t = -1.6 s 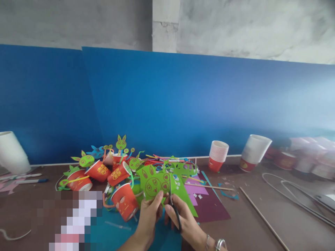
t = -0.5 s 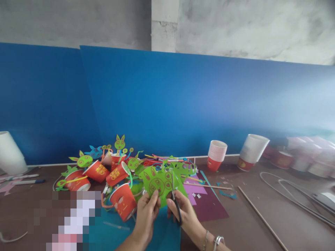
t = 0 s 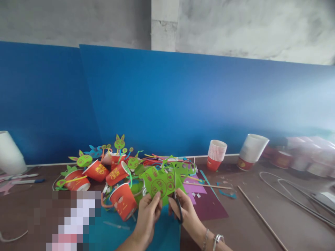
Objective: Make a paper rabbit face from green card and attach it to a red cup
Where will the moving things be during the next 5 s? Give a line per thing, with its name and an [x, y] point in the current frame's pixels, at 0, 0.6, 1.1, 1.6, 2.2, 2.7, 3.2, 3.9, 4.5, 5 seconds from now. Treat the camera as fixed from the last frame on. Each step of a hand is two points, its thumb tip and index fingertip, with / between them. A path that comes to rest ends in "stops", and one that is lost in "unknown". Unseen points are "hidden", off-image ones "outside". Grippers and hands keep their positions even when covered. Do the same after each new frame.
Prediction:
black-handled scissors: [176, 197] [178, 196] [178, 194] [177, 192] [177, 192] [186, 189] [170, 206] stops
green card with drawn rabbit face: [161, 183] [162, 186] [163, 185] [160, 184] [156, 182] [165, 181] [150, 179] stops
left hand: [162, 191]/[159, 205] [167, 194]/[166, 217] [166, 193]/[163, 214] [161, 191]/[156, 205] [157, 189]/[153, 197] [168, 195]/[167, 198] [158, 189]/[155, 201] stops
right hand: [165, 200]/[171, 201] [166, 199]/[172, 198] [167, 196]/[174, 198] [168, 195]/[173, 198] [169, 195]/[172, 197] [175, 187]/[179, 192] [162, 212]/[165, 210] [162, 209]/[167, 212] stops

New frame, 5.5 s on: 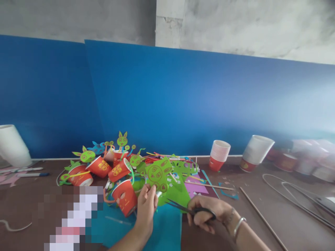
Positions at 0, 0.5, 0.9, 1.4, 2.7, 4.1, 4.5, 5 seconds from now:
black-handled scissors: [188, 211] [185, 204] [184, 202] [182, 205] [182, 208] [178, 204] [173, 204] [171, 205]
green card with drawn rabbit face: [157, 173] [171, 181] [169, 179] [173, 181] [179, 190] [175, 185] stops
left hand: [156, 184]/[153, 195] [163, 189]/[160, 196] [166, 190]/[167, 201] [168, 192]/[166, 205] [167, 200]/[163, 204] [164, 188]/[163, 195] [162, 188]/[161, 195] [164, 190]/[159, 200]
right hand: [194, 225]/[190, 225] [187, 216]/[186, 217] [181, 210]/[182, 211] [179, 214]/[180, 215] [181, 220]/[178, 219] [182, 189]/[171, 214] [170, 210]/[167, 212] [161, 211]/[165, 209]

